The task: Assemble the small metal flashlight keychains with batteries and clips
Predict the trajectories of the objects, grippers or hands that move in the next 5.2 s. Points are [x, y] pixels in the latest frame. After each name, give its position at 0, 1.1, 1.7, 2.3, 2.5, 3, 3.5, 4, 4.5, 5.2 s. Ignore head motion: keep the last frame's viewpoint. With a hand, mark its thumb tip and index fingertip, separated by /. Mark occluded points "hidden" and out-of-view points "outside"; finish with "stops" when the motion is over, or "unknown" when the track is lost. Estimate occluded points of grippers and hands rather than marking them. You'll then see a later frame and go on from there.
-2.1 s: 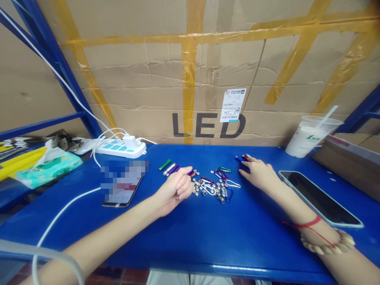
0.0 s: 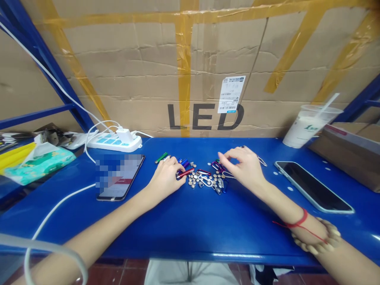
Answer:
red flashlight body: [185, 173] [194, 163] [200, 171] [199, 172] [198, 173] [194, 170] [189, 167] [192, 170] [194, 178] [196, 187]
left hand: [185, 174]/[185, 172] [195, 167]/[196, 161] [203, 175]/[201, 173] [201, 175]/[202, 174] [201, 175]/[202, 174] [198, 172]/[198, 171] [195, 169]/[191, 167] [197, 171]/[195, 169] [197, 179]/[196, 178] [200, 184]/[202, 189]
right hand: [219, 154]/[223, 166] [211, 175]/[208, 173] [210, 167]/[207, 168] [207, 171]/[203, 170] [206, 175]/[203, 174] [207, 169]/[206, 162] [217, 175]/[217, 175] [218, 175]/[213, 173] [216, 175]/[212, 172] [207, 167]/[206, 166]

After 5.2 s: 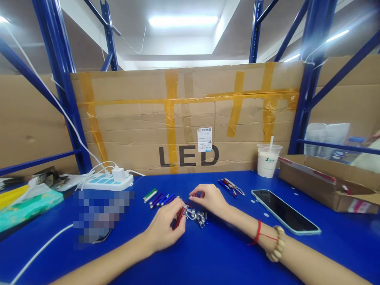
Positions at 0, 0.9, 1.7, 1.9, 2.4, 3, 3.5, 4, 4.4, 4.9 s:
red flashlight body: [179, 217] [185, 209] [179, 198] [182, 202] [180, 199] [181, 199] [184, 208] [184, 209] [173, 197] [172, 197]
silver button battery: [191, 196] [189, 204] hidden hidden hidden hidden hidden hidden hidden hidden
left hand: [183, 213]/[184, 218] [186, 210]/[193, 210] [184, 197]/[185, 202] [187, 202]/[188, 206] [187, 197]/[187, 206] [187, 198]/[189, 205] [190, 206]/[191, 213] [190, 206]/[192, 212] [178, 193]/[182, 198] [179, 193]/[180, 199]
right hand: [192, 199]/[191, 198] [198, 208]/[190, 207] [203, 201]/[202, 202] [201, 204]/[199, 204] [200, 206]/[199, 207] [198, 206]/[198, 207] [196, 205]/[191, 203] [194, 206]/[190, 207] [198, 196]/[195, 195] [193, 212]/[191, 210]

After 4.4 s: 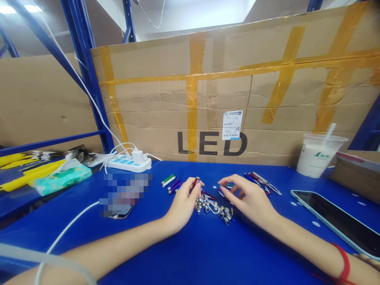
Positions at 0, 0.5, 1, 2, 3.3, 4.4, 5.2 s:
red flashlight body: [194, 185] [192, 185] [194, 186] [194, 188] [195, 188] [212, 202] [212, 205]
left hand: [200, 182]/[203, 188] [200, 182]/[201, 189] [201, 183]/[202, 191] [202, 184]/[202, 192] [202, 183]/[206, 194] [216, 201]/[221, 208] [217, 205]/[225, 209]
right hand: [222, 188]/[219, 186] [217, 205]/[213, 202] [215, 214]/[202, 207] [211, 217]/[213, 216] [216, 199]/[206, 194] [224, 197]/[218, 204] [216, 206]/[225, 213]

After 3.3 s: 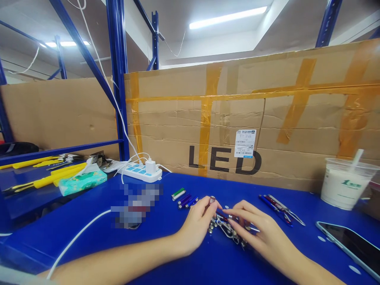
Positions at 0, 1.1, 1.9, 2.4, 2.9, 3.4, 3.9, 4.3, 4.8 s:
red flashlight body: [208, 205] [227, 223] [227, 226] [226, 222] [228, 229] [219, 216] [207, 206] [207, 204] [213, 210]
silver button battery: hidden [233, 219] [234, 226] [235, 222] [235, 228] [230, 217] hidden hidden hidden
left hand: [216, 201]/[220, 213] [231, 222]/[236, 232] [233, 228]/[240, 233] [232, 224]/[238, 230] [231, 231]/[232, 231] [226, 217]/[230, 216] [217, 204]/[218, 207] [215, 202]/[214, 202] [225, 211]/[224, 212]
right hand: [232, 221]/[220, 213] [241, 219]/[234, 226] [233, 228]/[242, 238] [237, 222]/[239, 229] [229, 232]/[245, 242] [232, 226]/[232, 225] [247, 203]/[245, 204] [279, 190]/[274, 189] [275, 219]/[270, 219]

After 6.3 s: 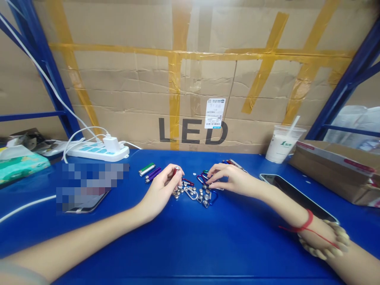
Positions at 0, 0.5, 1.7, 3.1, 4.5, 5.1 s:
red flashlight body: [173, 173] [175, 178] [182, 182] [180, 187] [189, 190] [191, 194]
left hand: [183, 170]/[184, 177] [188, 176]/[189, 179] [188, 176]/[193, 182] [192, 181]/[195, 193] [193, 191]/[199, 194] [192, 197]/[198, 200]
right hand: [210, 187]/[207, 186] [206, 179]/[205, 180] [214, 174]/[212, 171] [215, 178]/[211, 177] [197, 187]/[200, 191] [192, 197]/[200, 200]

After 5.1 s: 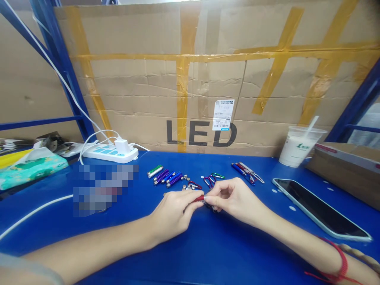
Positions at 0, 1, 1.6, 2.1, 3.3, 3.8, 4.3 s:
red flashlight body: [199, 198] [201, 198] [190, 184] [182, 174] [180, 174] [185, 185] [189, 190]
red carabiner clip: [195, 186] [195, 186] [195, 186] [195, 186] [205, 179] [202, 192] [205, 197]
silver flashlight end cap: [205, 199] [208, 198] [198, 179] [185, 167] [182, 169] [188, 179] [193, 186]
left hand: [200, 201]/[206, 204] [201, 202]/[209, 197] [197, 184]/[200, 186] [190, 173]/[189, 176] [187, 171]/[186, 183] [198, 183]/[187, 192] [199, 188]/[190, 197]
right hand: [200, 201]/[208, 205] [203, 201]/[211, 207] [209, 176]/[209, 182] [221, 176]/[216, 177] [209, 183]/[209, 185] [203, 197]/[197, 189] [202, 200]/[203, 209]

